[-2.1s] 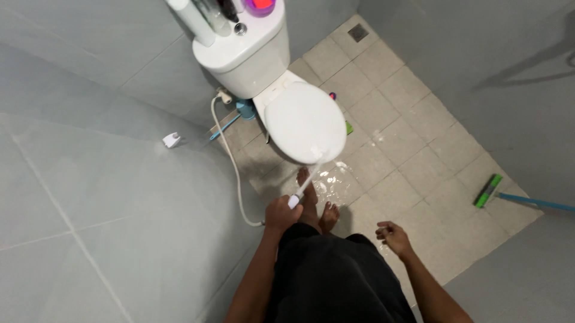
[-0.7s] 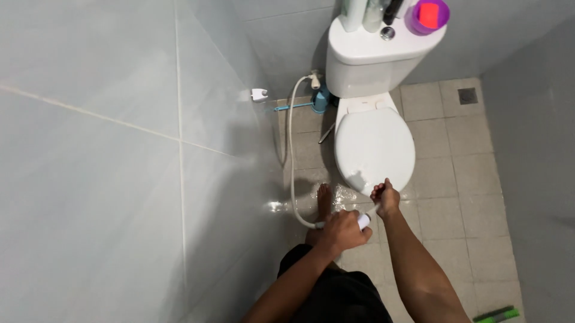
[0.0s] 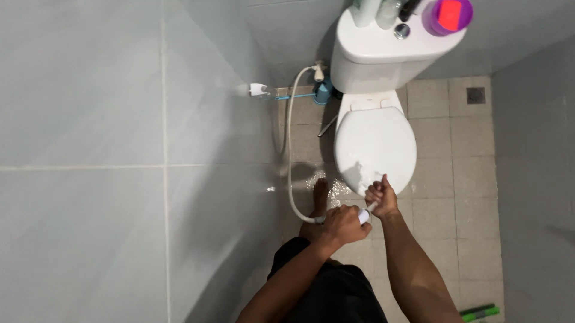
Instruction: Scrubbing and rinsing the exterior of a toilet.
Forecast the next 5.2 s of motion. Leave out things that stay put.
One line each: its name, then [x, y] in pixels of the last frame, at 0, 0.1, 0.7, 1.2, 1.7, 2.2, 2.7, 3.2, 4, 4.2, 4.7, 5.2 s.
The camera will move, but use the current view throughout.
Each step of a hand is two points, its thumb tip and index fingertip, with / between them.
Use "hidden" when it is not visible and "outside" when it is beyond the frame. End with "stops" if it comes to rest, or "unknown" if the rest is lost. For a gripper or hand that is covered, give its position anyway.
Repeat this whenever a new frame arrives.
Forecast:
white bidet sprayer with hose: [363, 216] [364, 216] [365, 212] [349, 203] [357, 209] [369, 205] [337, 179] [343, 136] [353, 103] [355, 100] [344, 108] [337, 131]
left hand: [365, 225]/[356, 222] [366, 224]/[356, 221] [369, 219]/[359, 215] [355, 211]/[342, 206] [364, 215]/[353, 208] [376, 213]/[362, 209] [344, 183]/[332, 180] [351, 139]/[341, 145] [362, 105]/[348, 111] [363, 102]/[349, 108] [352, 110]/[340, 114] [346, 131]/[334, 140]
right hand: [383, 174]/[381, 188] [380, 176]/[381, 187] [364, 185]/[361, 187] [384, 257]/[379, 254] [391, 307]/[386, 303] [393, 296]/[386, 291] [394, 279]/[388, 274] [397, 266]/[391, 262] [407, 228]/[402, 226] [409, 225]/[404, 223] [419, 211]/[414, 210] [418, 185]/[411, 186]

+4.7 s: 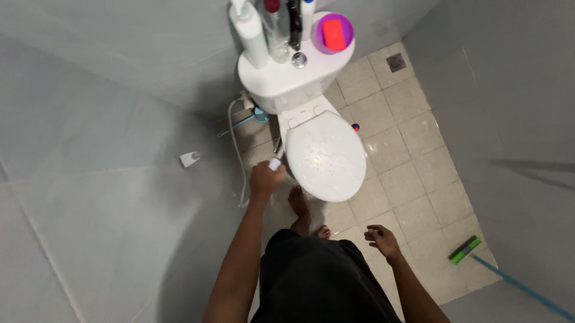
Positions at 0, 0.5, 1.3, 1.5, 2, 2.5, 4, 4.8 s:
white bidet sprayer with hose: [274, 164] [275, 183] [272, 165] [274, 155] [272, 147] [277, 152] [263, 164] [271, 138]
white curved scrub brush: [278, 145] [278, 145] [278, 145] [278, 145] [292, 120] [285, 130] [281, 152] [298, 118]
left hand: [281, 165]/[272, 169] [283, 183]/[276, 191] [276, 164]/[271, 169] [278, 155]/[274, 159] [275, 146]/[275, 153] [280, 151]/[278, 157] [267, 163]/[266, 170] [266, 138]/[269, 144]
right hand: [371, 229]/[367, 227] [364, 206]/[360, 205] [280, 145]/[278, 148] [279, 138]/[277, 141] [281, 130]/[280, 134] [285, 134]/[281, 137] [285, 160]/[284, 153] [290, 132]/[301, 119]

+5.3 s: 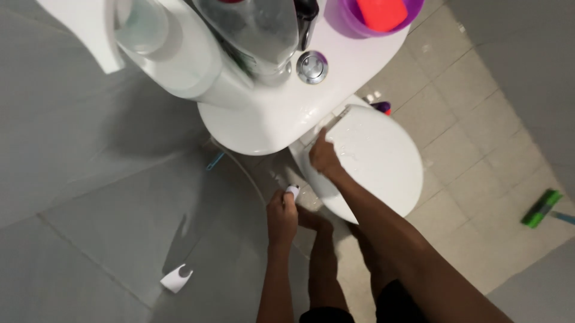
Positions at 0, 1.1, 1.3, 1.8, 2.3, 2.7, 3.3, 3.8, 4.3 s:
white bidet sprayer with hose: [292, 193] [320, 151] [321, 151] [317, 155] [308, 156] [312, 153] [305, 172] [292, 174] [287, 173]
white curved scrub brush: [323, 128] [336, 93] [347, 89] [347, 89] [379, 100] [353, 104] [324, 99] [295, 112] [307, 107]
left hand: [287, 194]/[292, 202] [315, 151]/[322, 160] [317, 149]/[320, 156] [312, 153]/[321, 164] [302, 158]/[311, 164] [307, 155]/[317, 160] [297, 174]/[306, 183] [284, 177]/[295, 186] [281, 178]/[291, 183]
right hand: [316, 148]/[328, 130] [349, 92]/[337, 89] [364, 89]/[348, 84] [368, 88]/[352, 83] [394, 108]/[383, 98] [373, 112]/[359, 99] [347, 107]/[331, 96] [317, 116]/[300, 109] [331, 113]/[317, 105]

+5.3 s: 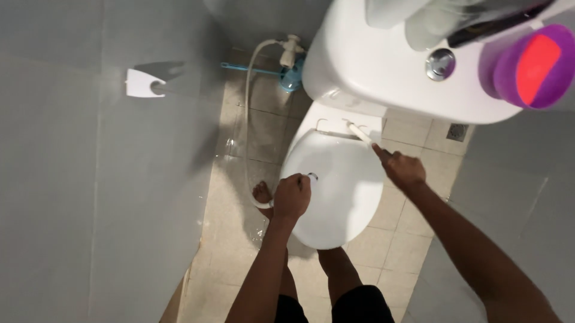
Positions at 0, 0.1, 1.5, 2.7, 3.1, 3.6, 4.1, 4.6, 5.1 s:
white bidet sprayer with hose: [310, 179] [309, 179] [317, 181] [289, 193] [311, 214] [293, 244] [290, 313] [253, 300] outside
white curved scrub brush: [367, 140] [373, 138] [366, 129] [372, 214] [355, 246] [352, 287] outside outside outside
left hand: [304, 175]/[304, 187] [303, 175]/[303, 188] [311, 176]/[310, 190] [282, 191]/[282, 199] [303, 210]/[303, 219] [284, 240]/[282, 246] [287, 310]/[284, 309] [253, 301]/[249, 299] outside
right hand: [389, 159]/[378, 142] [392, 156]/[383, 138] [385, 147]/[375, 130] [367, 236]/[374, 219] [352, 266]/[360, 251] [347, 306]/[356, 292] outside outside outside

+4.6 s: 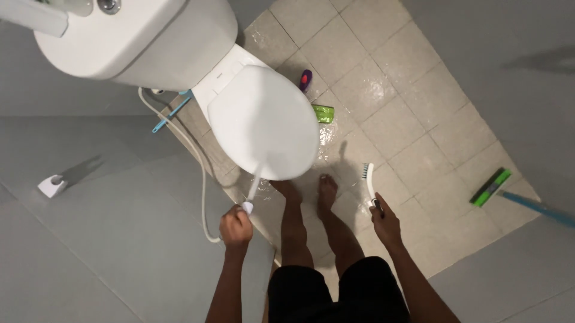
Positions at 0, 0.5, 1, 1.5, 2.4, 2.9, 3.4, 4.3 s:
white bidet sprayer with hose: [246, 208] [309, 188] [311, 182] [320, 179] [320, 180] [322, 183] [306, 180] [275, 172]
white curved scrub brush: [371, 190] [371, 172] [352, 116] [357, 127] [356, 136] [349, 139] [352, 145] [355, 153]
left hand: [243, 208]/[245, 211] [303, 186]/[306, 191] [304, 178]/[307, 183] [312, 175]/[312, 184] [313, 177]/[314, 186] [315, 179]/[315, 187] [298, 178]/[302, 183] [264, 173]/[274, 177]
right hand: [372, 209]/[377, 196] [369, 183]/[366, 181] [348, 120]/[346, 125] [353, 126]/[346, 128] [349, 138]/[346, 140] [348, 140]/[342, 144] [348, 156]/[344, 157] [352, 166]/[347, 165]

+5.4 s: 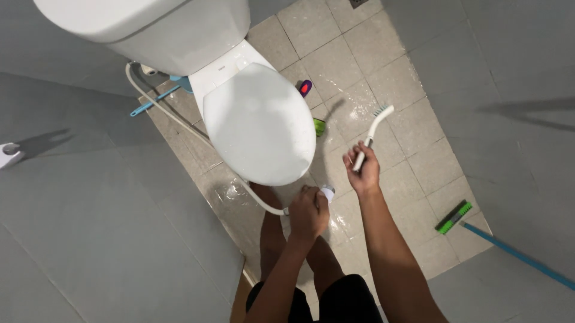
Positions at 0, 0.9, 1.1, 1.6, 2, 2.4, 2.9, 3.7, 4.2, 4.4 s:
white bidet sprayer with hose: [326, 194] [329, 195] [329, 198] [243, 230] [170, 244] [147, 205] [157, 194] [216, 229] [235, 241] [243, 243]
white curved scrub brush: [371, 135] [357, 142] [369, 146] [360, 167] [218, 174] [202, 123] [192, 98] stops
left hand: [319, 194]/[320, 197] [321, 193]/[322, 200] [320, 196]/[321, 201] [235, 233]/[243, 235] [156, 245]/[169, 254] [136, 205]/[148, 213] [146, 195]/[157, 198] [212, 227]/[216, 235] [234, 241]/[236, 251] [241, 243]/[241, 251]
right hand: [365, 144]/[361, 146] [350, 146]/[347, 153] [361, 151]/[359, 160] [359, 189]/[353, 184] [226, 184]/[222, 178] [193, 136]/[198, 141] [170, 157]/[169, 155] [226, 206]/[228, 212] [256, 214]/[258, 209] [266, 219]/[264, 216]

